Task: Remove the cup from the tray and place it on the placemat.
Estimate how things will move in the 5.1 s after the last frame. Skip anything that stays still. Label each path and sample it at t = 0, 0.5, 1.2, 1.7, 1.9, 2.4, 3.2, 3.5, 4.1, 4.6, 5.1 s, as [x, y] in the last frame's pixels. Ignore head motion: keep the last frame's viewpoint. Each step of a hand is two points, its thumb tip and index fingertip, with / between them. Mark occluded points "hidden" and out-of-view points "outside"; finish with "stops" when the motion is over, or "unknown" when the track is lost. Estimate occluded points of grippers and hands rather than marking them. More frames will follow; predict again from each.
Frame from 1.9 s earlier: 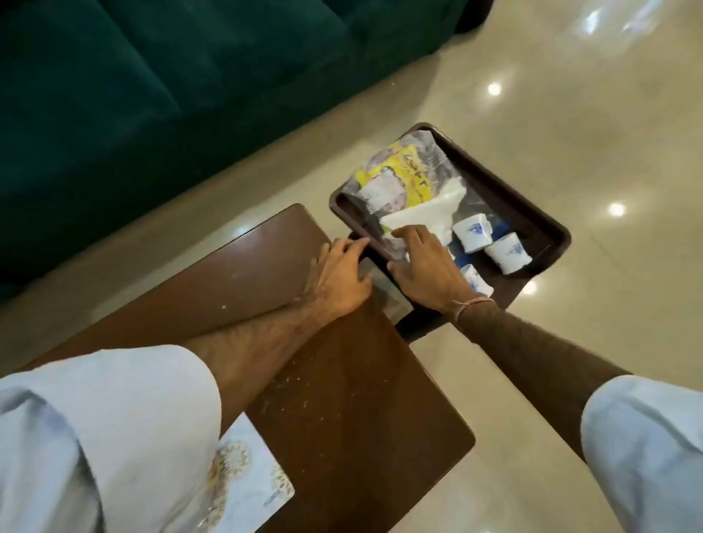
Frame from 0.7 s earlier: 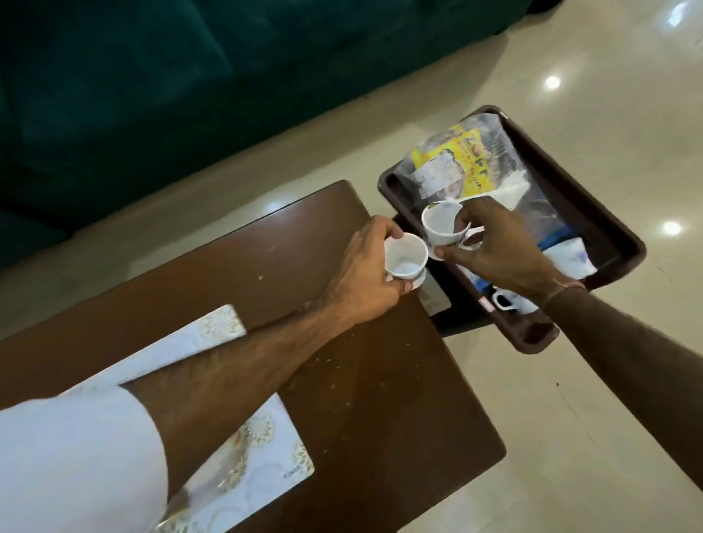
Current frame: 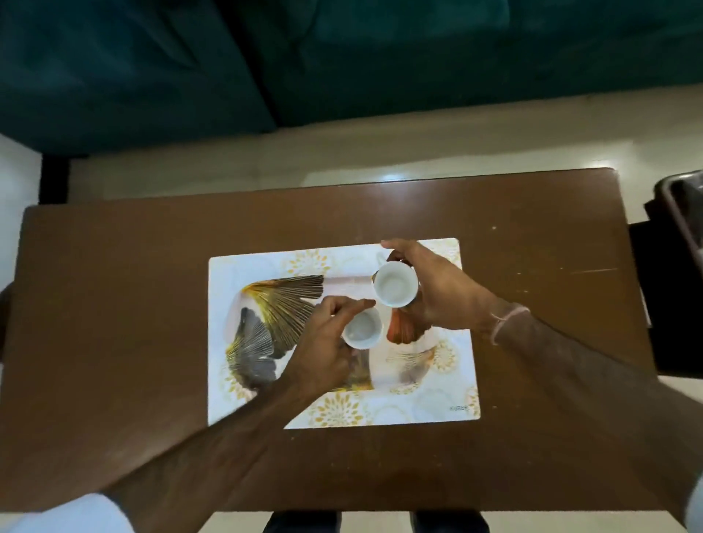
white cup with blue pattern: [361, 327] [318, 347] stops
white cup with blue pattern: [395, 284] [317, 298] [312, 302] stops
white cup with blue pattern: outside outside outside outside outside outside [684, 290] [509, 293] [382, 341] [363, 352] [345, 353]
white cup with blue pattern: outside outside outside outside outside outside outside [614, 285] [401, 294] [366, 303] [346, 309]
left hand: [358, 348]/[370, 303] [312, 369]/[310, 321] [326, 311]/[313, 280] [553, 262]/[543, 242] [671, 282]/[661, 260] outside [701, 324]/[699, 261] [537, 315]/[509, 271] [414, 343]/[374, 322] [392, 350]/[349, 336] [343, 372]/[306, 359]
right hand: [396, 309]/[386, 244] [327, 321]/[298, 268] [350, 291]/[335, 258] [579, 252]/[576, 231] [694, 267]/[698, 248] outside outside [570, 302]/[611, 250] [382, 317]/[395, 275] [352, 322]/[368, 281] [355, 325]/[367, 288]

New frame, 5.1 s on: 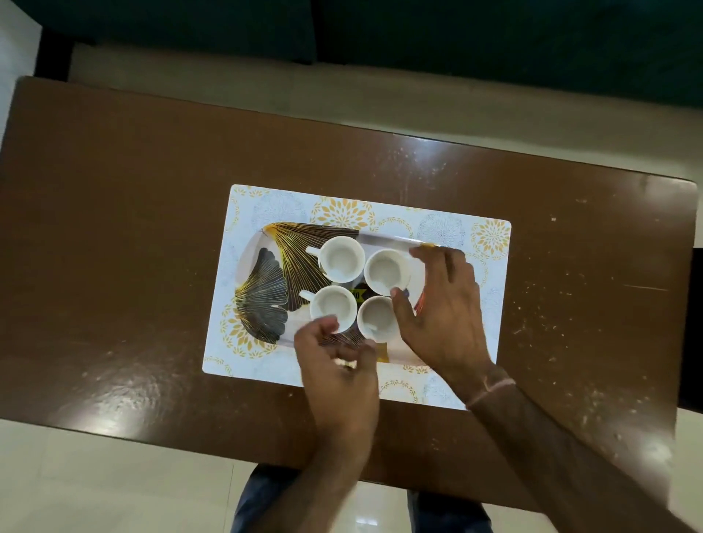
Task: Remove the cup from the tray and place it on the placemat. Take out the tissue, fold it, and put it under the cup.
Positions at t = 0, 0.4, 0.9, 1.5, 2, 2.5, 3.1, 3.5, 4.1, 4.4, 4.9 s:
left hand: [372, 338]/[337, 316] [341, 294]/[348, 270] [337, 293]/[340, 269] [508, 266]/[506, 250] outside outside outside outside outside outside outside
right hand: [394, 290]/[414, 252] [384, 302]/[384, 285] [381, 300]/[377, 277] [522, 288]/[532, 267] outside outside outside unknown

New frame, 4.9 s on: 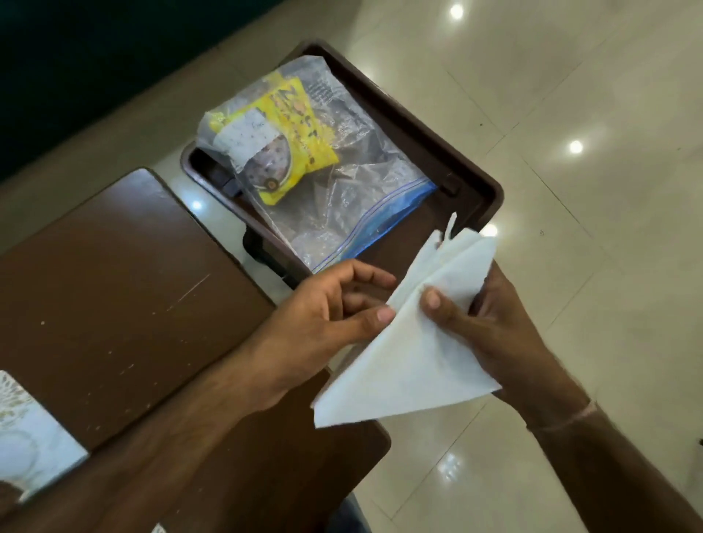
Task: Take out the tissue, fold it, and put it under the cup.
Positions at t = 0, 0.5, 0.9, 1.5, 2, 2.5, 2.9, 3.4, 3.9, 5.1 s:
white tissue: [412, 346] [191, 476] outside outside outside outside outside outside outside outside
left hand: [391, 313]/[394, 289] [189, 424]/[200, 409] [57, 532]/[86, 509] outside outside outside outside outside outside outside
right hand: [424, 292]/[432, 249] [186, 440]/[198, 295] outside outside outside outside outside outside outside outside

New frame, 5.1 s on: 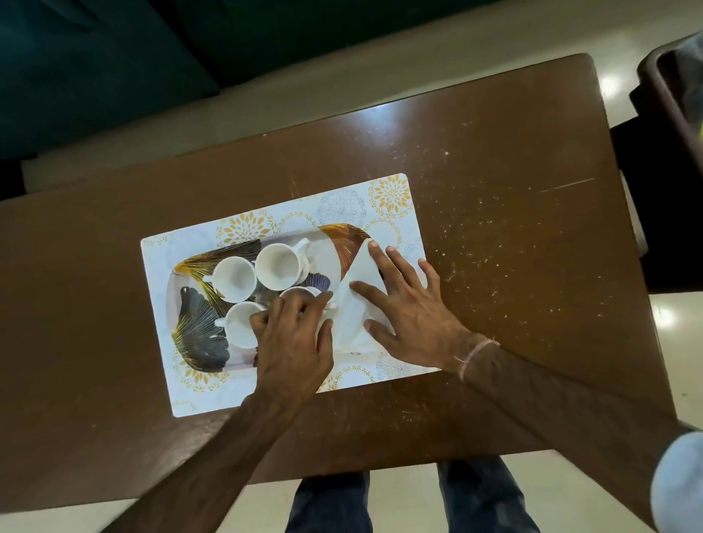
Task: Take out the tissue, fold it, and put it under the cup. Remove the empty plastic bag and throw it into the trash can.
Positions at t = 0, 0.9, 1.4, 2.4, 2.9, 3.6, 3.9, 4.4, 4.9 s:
clear zip bag with blue seal: outside outside outside outside [656, 110] outside outside outside outside
left hand: [323, 322]/[321, 296] [681, 175]/[691, 157] outside outside outside outside/[683, 80] outside outside outside
right hand: [364, 322]/[353, 283] outside outside outside outside outside outside outside outside

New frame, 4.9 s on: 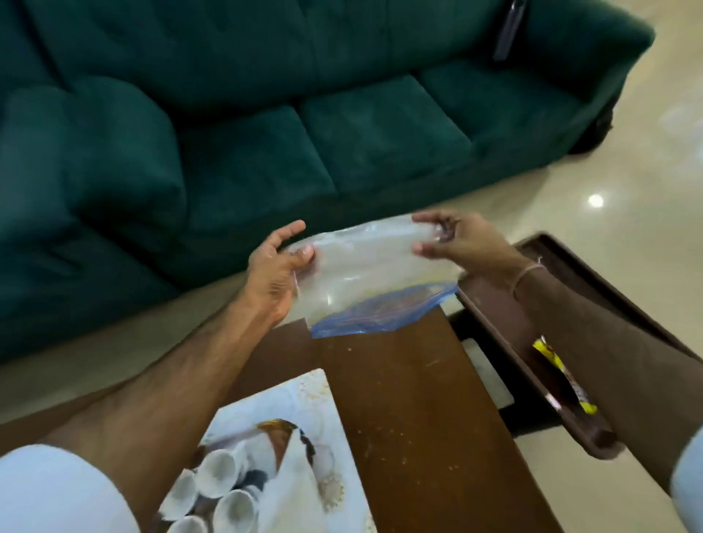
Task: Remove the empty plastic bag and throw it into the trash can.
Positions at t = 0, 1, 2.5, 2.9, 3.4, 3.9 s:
clear zip bag with blue seal: [373, 275] hidden outside outside outside outside

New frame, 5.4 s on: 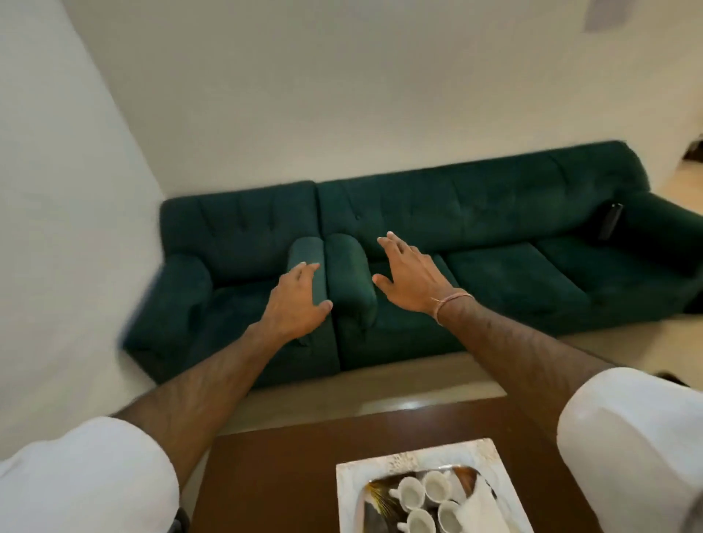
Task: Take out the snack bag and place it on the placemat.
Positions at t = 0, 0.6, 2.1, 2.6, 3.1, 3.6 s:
yellow soya chunks snack packet: hidden outside [638, 429] [527, 450] [498, 493] [493, 500]
yellow soya chunks snack packet: hidden outside [618, 391] [459, 424] [371, 507] [383, 517]
left hand: [330, 303]/[313, 264] [558, 374]/[544, 343] [585, 409]/[576, 404] [428, 445]/[427, 434] outside/[355, 527] outside
right hand: [375, 277]/[383, 238] [607, 376]/[611, 353] [642, 434]/[625, 428] [530, 452]/[518, 445] [504, 489]/[498, 484] [498, 495]/[494, 490]

